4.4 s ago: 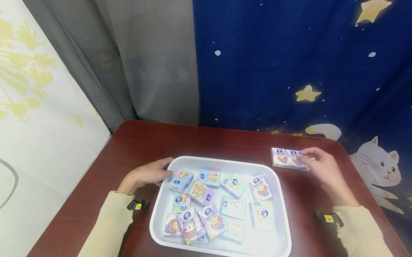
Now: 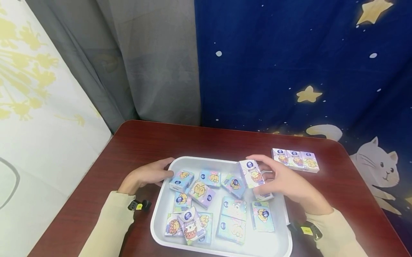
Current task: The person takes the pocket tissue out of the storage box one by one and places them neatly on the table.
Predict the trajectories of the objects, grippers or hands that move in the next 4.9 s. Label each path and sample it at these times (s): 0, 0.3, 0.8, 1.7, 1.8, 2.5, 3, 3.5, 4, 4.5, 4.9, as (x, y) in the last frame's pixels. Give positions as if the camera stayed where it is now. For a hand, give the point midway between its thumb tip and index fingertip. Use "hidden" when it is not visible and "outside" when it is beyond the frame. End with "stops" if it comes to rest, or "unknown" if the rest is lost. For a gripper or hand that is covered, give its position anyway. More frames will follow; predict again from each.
purple pocket tissue pack with cartoon in basket: (252, 173) (257, 171) (275, 163) (308, 156) (312, 155) (327, 159) (326, 162) stops
right hand: (246, 175) (253, 167) (273, 158) (311, 152) (314, 153) (330, 157) (331, 163) (333, 164) (333, 165) (334, 160) (311, 151)

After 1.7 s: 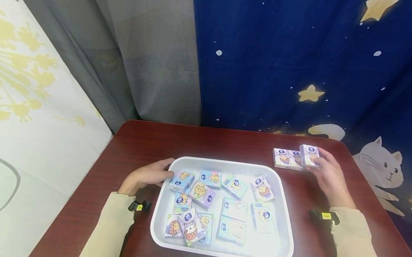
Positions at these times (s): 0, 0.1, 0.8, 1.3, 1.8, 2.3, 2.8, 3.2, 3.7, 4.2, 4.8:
purple pocket tissue pack with cartoon in basket: (310, 156) (314, 156) (329, 159) (329, 162) stops
right hand: (312, 152) (316, 153) (332, 157) (333, 163) (336, 165) (335, 165) (336, 160) (313, 151) (268, 157) (232, 168) (199, 186)

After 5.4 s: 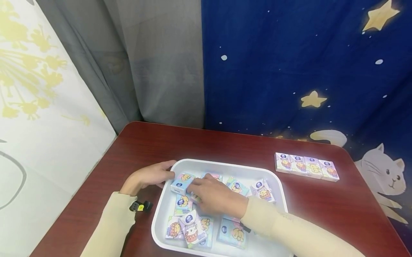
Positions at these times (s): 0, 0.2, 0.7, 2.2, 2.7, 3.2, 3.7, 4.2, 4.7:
purple pocket tissue pack with yellow cartoon: (199, 198) (198, 198) (201, 194) (238, 184) (263, 176) (280, 171) (295, 178) (290, 185) (290, 186)
right hand: (188, 199) (188, 200) (190, 199) (231, 176) (252, 170) (276, 164) (292, 173) (287, 181) (288, 181)

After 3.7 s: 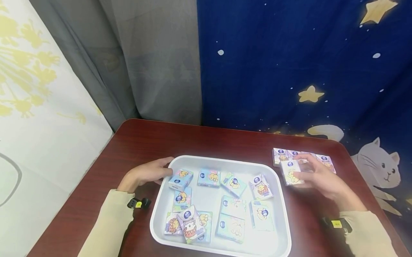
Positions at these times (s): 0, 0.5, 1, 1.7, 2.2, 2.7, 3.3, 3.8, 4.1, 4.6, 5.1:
purple pocket tissue pack with yellow cartoon: (292, 173) (287, 180) (287, 180) (286, 177) stops
purple pocket tissue pack with white cat: (191, 224) (191, 224) (191, 224) (191, 224) (191, 224) (191, 224) (191, 224) (191, 224) (191, 224) (192, 225) (199, 216)
right hand: (289, 168) (285, 176) (286, 176) (287, 174) (288, 173) (288, 165) (249, 170) (216, 191) (198, 211) (189, 226) (196, 219)

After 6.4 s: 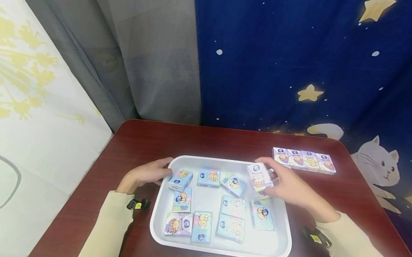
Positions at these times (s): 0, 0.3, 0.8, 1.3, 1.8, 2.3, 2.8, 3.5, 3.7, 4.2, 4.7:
purple pocket tissue pack with white cat: (259, 176) (277, 172) (302, 172) (307, 180) (304, 178) (301, 177) stops
right hand: (255, 177) (272, 171) (299, 172) (305, 178) (304, 178) (301, 178) (300, 177) (276, 170) (260, 177) (223, 197) (199, 215)

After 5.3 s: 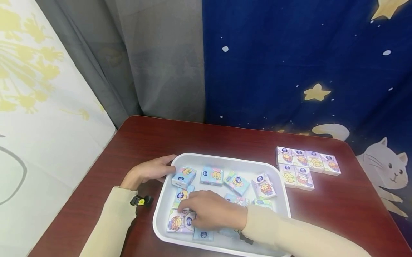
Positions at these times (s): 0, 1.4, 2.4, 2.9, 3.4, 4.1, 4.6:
purple pocket tissue pack with colorful cartoon: (181, 222) (181, 224) (186, 221) (203, 210) (225, 198) (256, 180) (280, 172)
right hand: (181, 218) (176, 223) (178, 216) (195, 203) (217, 191) (249, 170) (275, 164)

